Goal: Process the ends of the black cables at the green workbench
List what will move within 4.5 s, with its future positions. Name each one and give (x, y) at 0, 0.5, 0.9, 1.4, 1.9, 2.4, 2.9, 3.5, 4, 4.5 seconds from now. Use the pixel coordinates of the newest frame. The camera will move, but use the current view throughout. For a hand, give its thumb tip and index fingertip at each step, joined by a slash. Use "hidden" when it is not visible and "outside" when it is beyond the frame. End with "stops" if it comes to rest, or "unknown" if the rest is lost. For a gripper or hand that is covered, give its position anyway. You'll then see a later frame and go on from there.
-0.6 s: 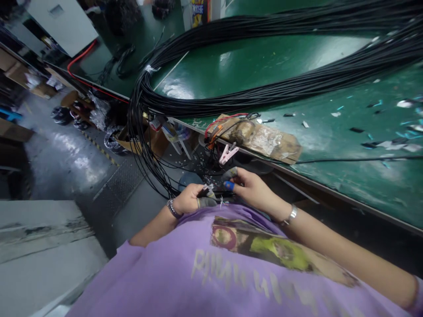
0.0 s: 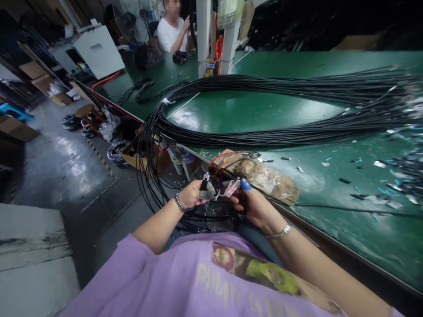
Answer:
bunch of black cables with stripped ends: (204, 184) (211, 183) (212, 184) (211, 193) (209, 201) (209, 196) (211, 181) (211, 184) (206, 195) (209, 210)
left hand: (214, 195)/(210, 196) (220, 196)/(215, 197) (222, 196)/(216, 198) (218, 208)/(213, 207) (213, 217)/(209, 215) (217, 212)/(212, 210) (220, 194)/(216, 193) (220, 197)/(215, 196) (222, 202)/(212, 207) (227, 218)/(217, 221)
right hand: (236, 181)/(229, 190) (236, 180)/(232, 192) (237, 180)/(231, 192) (235, 189)/(226, 202) (235, 219)/(220, 220) (232, 199)/(231, 210) (239, 177)/(233, 193) (242, 181)/(232, 194) (237, 199)/(230, 213) (227, 217)/(226, 209)

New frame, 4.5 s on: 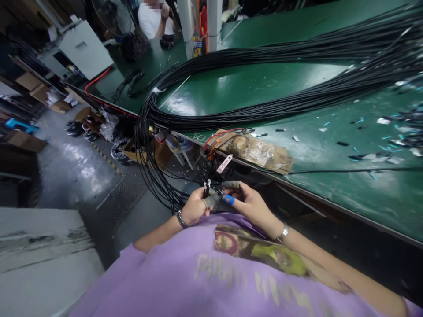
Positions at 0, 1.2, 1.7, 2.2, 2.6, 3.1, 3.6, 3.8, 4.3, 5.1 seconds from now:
bunch of black cables with stripped ends: (206, 190) (200, 186) (208, 198) (210, 199) (210, 199) (203, 191) (203, 194) (205, 200) (205, 200) (209, 198)
left hand: (223, 195)/(215, 200) (212, 188)/(217, 196) (224, 198)/(214, 204) (217, 199)/(217, 199) (216, 200)/(215, 200) (217, 197)/(208, 202) (215, 205)/(206, 206) (222, 209)/(212, 213) (222, 208)/(215, 213) (226, 207)/(213, 214)
right hand: (223, 195)/(223, 188) (250, 207)/(243, 207) (227, 204)/(221, 203) (226, 201)/(220, 204) (225, 200)/(218, 204) (223, 203)/(216, 208) (221, 203)/(219, 202) (218, 203)/(224, 207) (228, 212)/(234, 217) (222, 195)/(230, 199)

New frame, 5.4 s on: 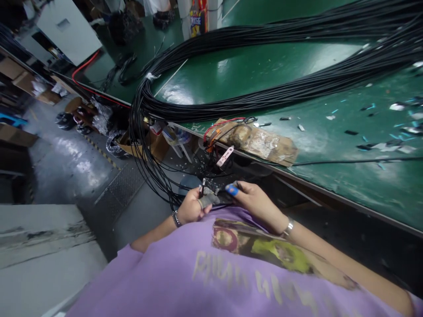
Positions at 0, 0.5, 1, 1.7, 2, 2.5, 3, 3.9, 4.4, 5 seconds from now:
bunch of black cables with stripped ends: (202, 189) (204, 189) (205, 194) (207, 192) (207, 194) (208, 192) (209, 187) (209, 186) (208, 186) (209, 194)
left hand: (219, 197)/(212, 204) (221, 192)/(212, 199) (221, 198)/(213, 199) (224, 198)/(215, 200) (226, 202)/(216, 202) (224, 198)/(216, 202) (222, 195)/(216, 199) (220, 193)/(216, 193) (220, 190)/(215, 195) (214, 198)/(213, 199)
right hand: (227, 186)/(235, 193) (217, 193)/(220, 194) (217, 195)/(222, 195) (218, 197)/(219, 194) (219, 201)/(222, 198) (218, 200)/(224, 196) (220, 193)/(222, 187) (220, 188)/(220, 180) (219, 189)/(222, 182) (217, 190)/(223, 193)

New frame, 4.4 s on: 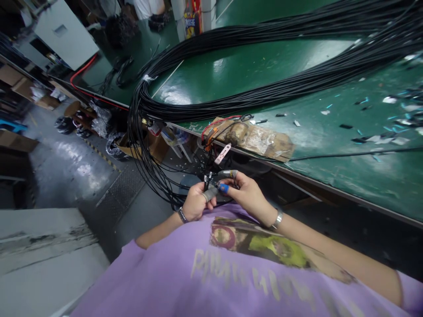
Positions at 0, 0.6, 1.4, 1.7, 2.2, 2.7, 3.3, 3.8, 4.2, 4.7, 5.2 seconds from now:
bunch of black cables with stripped ends: (207, 184) (208, 192) (211, 195) (209, 195) (213, 204) (196, 181) (202, 188) stops
left hand: (219, 188)/(214, 193) (213, 196)/(212, 196) (223, 202)/(213, 206) (222, 200)/(214, 205) (227, 213)/(214, 213) (207, 184)/(207, 191) (220, 192)/(209, 191) (218, 189)/(210, 196) (216, 187)/(209, 195) (220, 191)/(211, 196) (216, 189)/(210, 196)
right hand: (218, 186)/(221, 179) (215, 187)/(222, 190) (216, 193)/(223, 194) (227, 180)/(233, 192) (220, 203)/(223, 200) (216, 188)/(216, 187) (213, 189)/(217, 189) (212, 188)/(215, 188) (221, 182)/(224, 189) (214, 190)/(220, 191) (215, 190)/(220, 191)

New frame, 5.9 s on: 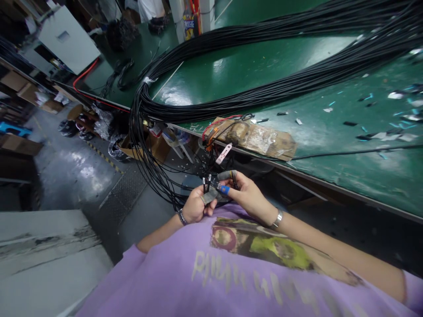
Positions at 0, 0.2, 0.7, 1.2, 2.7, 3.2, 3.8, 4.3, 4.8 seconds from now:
left hand: (217, 190)/(214, 196) (218, 191)/(217, 198) (218, 185)/(215, 192) (226, 198)/(216, 194) (224, 201)/(217, 200) (224, 198)/(213, 201) (219, 201)/(213, 203) (222, 197)/(209, 198) (220, 202)/(216, 206)
right hand: (219, 186)/(220, 180) (220, 187)/(221, 180) (225, 184)/(224, 180) (220, 186)/(226, 184) (219, 198)/(227, 195) (222, 182)/(226, 193) (220, 198)/(223, 199) (219, 192)/(225, 192) (219, 200)/(223, 199)

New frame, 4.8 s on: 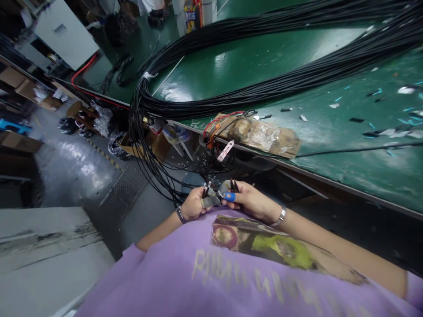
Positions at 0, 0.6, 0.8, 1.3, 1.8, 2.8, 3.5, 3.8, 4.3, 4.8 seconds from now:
left hand: (221, 200)/(216, 203) (229, 200)/(219, 198) (227, 195)/(218, 196) (226, 195)/(218, 196) (218, 194)/(219, 195) (216, 186)/(212, 189) (216, 188)/(213, 190) (217, 189)/(213, 191) (217, 187)/(213, 190) (222, 192)/(213, 193)
right hand: (220, 197)/(224, 197) (231, 185)/(234, 195) (228, 190)/(230, 195) (221, 191)/(225, 185) (220, 196)/(222, 187) (228, 194)/(223, 186) (232, 196)/(219, 186) (233, 196)/(216, 187) (231, 194)/(223, 187) (218, 189)/(224, 184)

